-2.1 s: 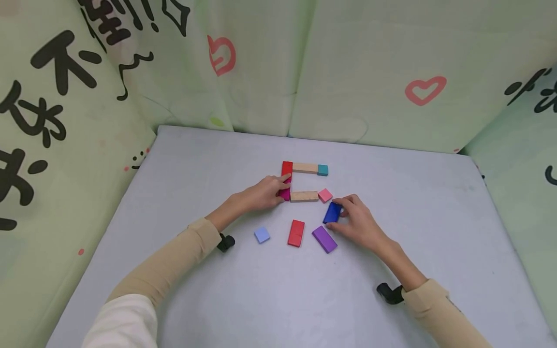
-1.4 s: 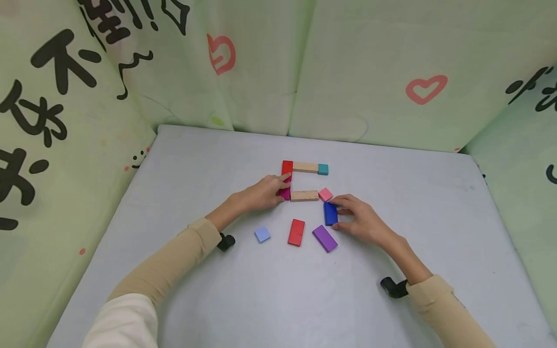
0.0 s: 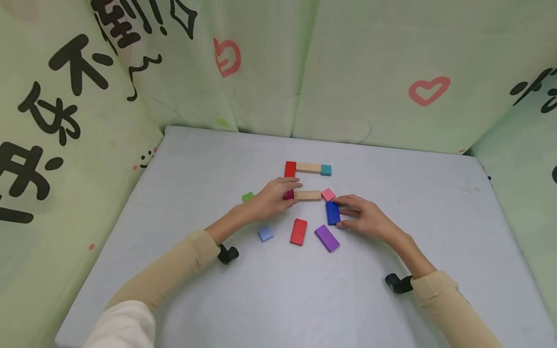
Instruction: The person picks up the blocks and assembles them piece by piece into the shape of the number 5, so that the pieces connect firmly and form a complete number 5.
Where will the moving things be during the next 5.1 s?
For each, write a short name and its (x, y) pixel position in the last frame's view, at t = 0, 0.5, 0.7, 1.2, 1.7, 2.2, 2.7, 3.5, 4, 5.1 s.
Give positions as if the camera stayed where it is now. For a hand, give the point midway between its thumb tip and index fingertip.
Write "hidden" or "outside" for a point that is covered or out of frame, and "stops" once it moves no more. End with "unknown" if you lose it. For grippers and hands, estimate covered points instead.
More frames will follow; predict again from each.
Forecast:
red rectangular block: (298, 232) (298, 232) (297, 231) (294, 229) (291, 226) stops
left hand: (307, 195) (331, 220) (332, 224) (339, 234) (335, 236) (330, 236) (326, 235) (333, 231) (335, 231) (303, 228)

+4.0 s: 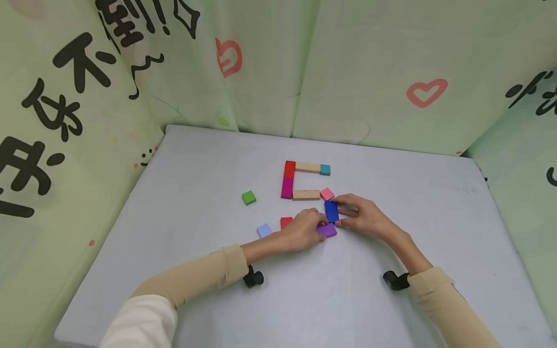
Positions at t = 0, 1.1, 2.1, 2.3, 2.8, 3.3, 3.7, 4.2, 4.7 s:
red rectangular block: (286, 223) (288, 228) (290, 227) (291, 226) (292, 225) (292, 230) (297, 234) (299, 235) (301, 235)
left hand: (334, 230) (303, 227) (301, 225) (300, 224) (299, 224) (302, 230) (306, 233) (309, 234) (314, 235)

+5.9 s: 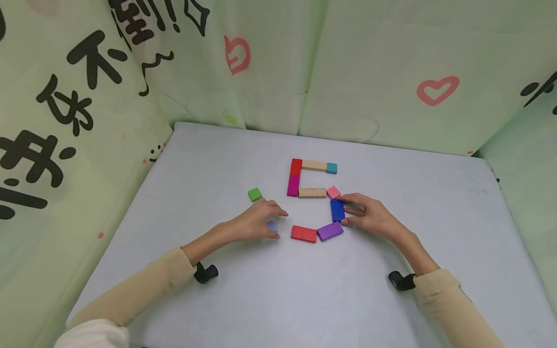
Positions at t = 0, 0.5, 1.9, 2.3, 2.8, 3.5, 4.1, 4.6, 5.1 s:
light blue square block: (272, 226) (271, 228) (285, 224) stops
green square block: (255, 194) (255, 194) (255, 194) (255, 194) (255, 194) (255, 194) (255, 194) (258, 195) (272, 204)
left hand: (291, 226) (283, 230) (295, 226) (297, 226) (289, 213) (266, 191) (267, 195) (269, 196) (283, 205)

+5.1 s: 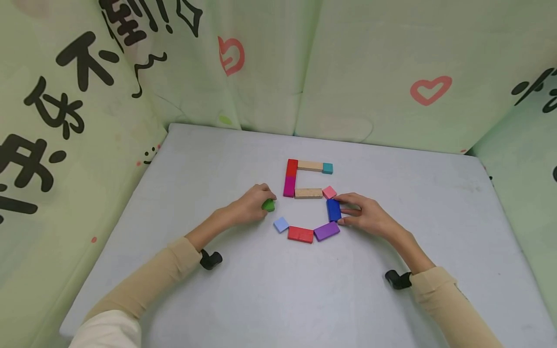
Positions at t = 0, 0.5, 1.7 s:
green square block: (268, 205) (276, 210) (277, 216)
left hand: (279, 205) (288, 211) (287, 220)

